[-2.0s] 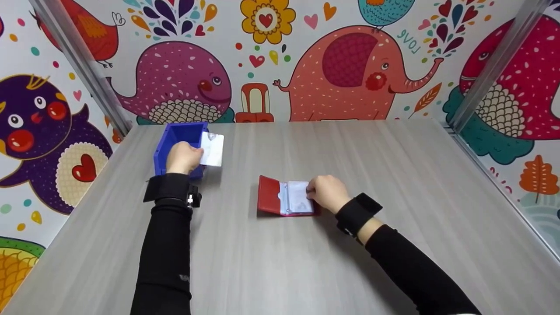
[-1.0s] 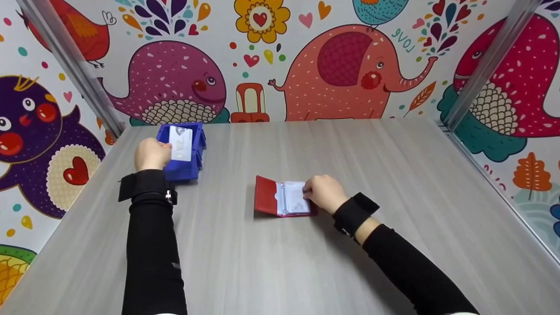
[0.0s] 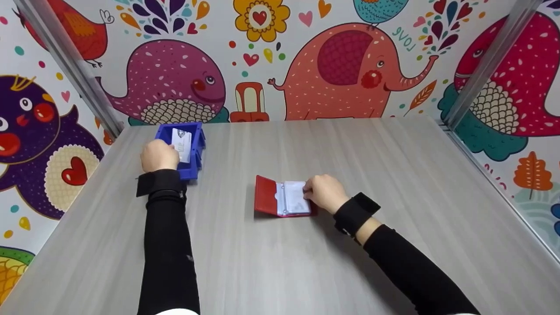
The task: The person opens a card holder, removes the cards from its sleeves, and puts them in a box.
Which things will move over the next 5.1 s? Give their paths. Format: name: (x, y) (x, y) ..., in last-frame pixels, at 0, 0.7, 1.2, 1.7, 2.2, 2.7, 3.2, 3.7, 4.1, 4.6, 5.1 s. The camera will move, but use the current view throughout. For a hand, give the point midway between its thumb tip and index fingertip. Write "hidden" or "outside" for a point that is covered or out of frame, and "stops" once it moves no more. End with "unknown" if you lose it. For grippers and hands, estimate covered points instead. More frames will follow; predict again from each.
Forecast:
white printed card: (181, 145) (182, 160) stops
left hand: (167, 151) (166, 155) (164, 154) (172, 154) (184, 155) (201, 158) (221, 165) (244, 175) (257, 185) (260, 196) (259, 200)

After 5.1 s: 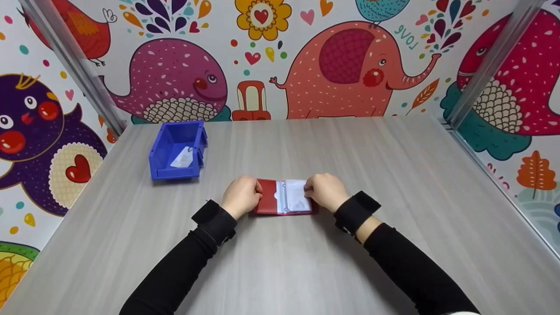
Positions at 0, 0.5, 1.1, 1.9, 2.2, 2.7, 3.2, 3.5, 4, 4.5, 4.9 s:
right hand: (305, 195) (305, 195) (304, 194) (305, 185) (305, 186) (305, 189) (303, 191) (301, 192) (296, 194) (301, 195) (285, 197)

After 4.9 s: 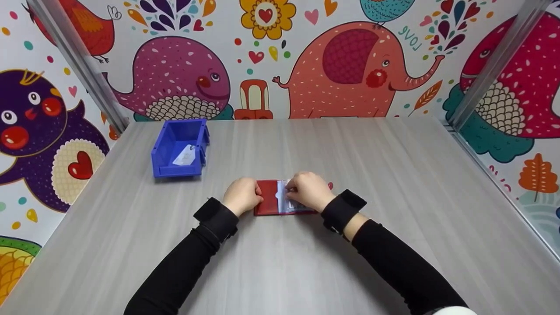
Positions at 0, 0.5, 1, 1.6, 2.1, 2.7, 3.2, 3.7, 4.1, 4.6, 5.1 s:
right hand: (286, 197) (283, 199) (283, 200) (283, 200) (284, 200) (284, 200) (283, 200) (284, 200) (285, 198) (295, 187) (303, 184)

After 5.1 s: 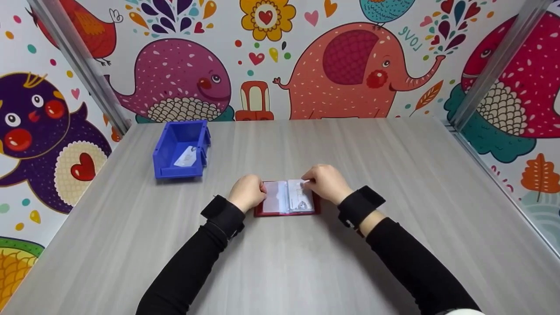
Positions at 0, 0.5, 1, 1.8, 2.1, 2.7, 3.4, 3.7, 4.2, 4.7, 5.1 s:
left hand: (263, 199) (263, 200) (263, 200) (264, 200) (263, 200) (263, 200) (265, 197) (269, 195) (280, 195) stops

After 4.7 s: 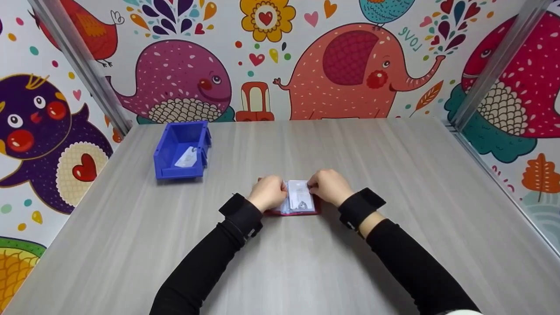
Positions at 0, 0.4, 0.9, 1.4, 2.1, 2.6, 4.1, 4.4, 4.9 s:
white printed card: (300, 195) (300, 195) (300, 195) (300, 195) (300, 195) (299, 195) (276, 187) (267, 175) (245, 159)
left hand: (281, 199) (281, 199) (281, 197) (287, 199) (288, 199) (287, 200) (260, 191) (251, 182) (232, 170)

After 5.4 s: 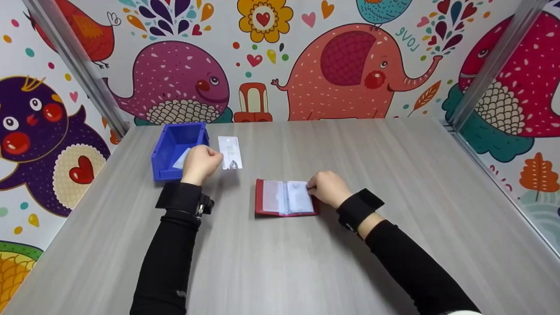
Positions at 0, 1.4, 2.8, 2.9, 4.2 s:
white printed card: (230, 152) (185, 135) (187, 156) stops
left hand: (218, 164) (176, 146) (174, 155) (173, 156) (179, 157)

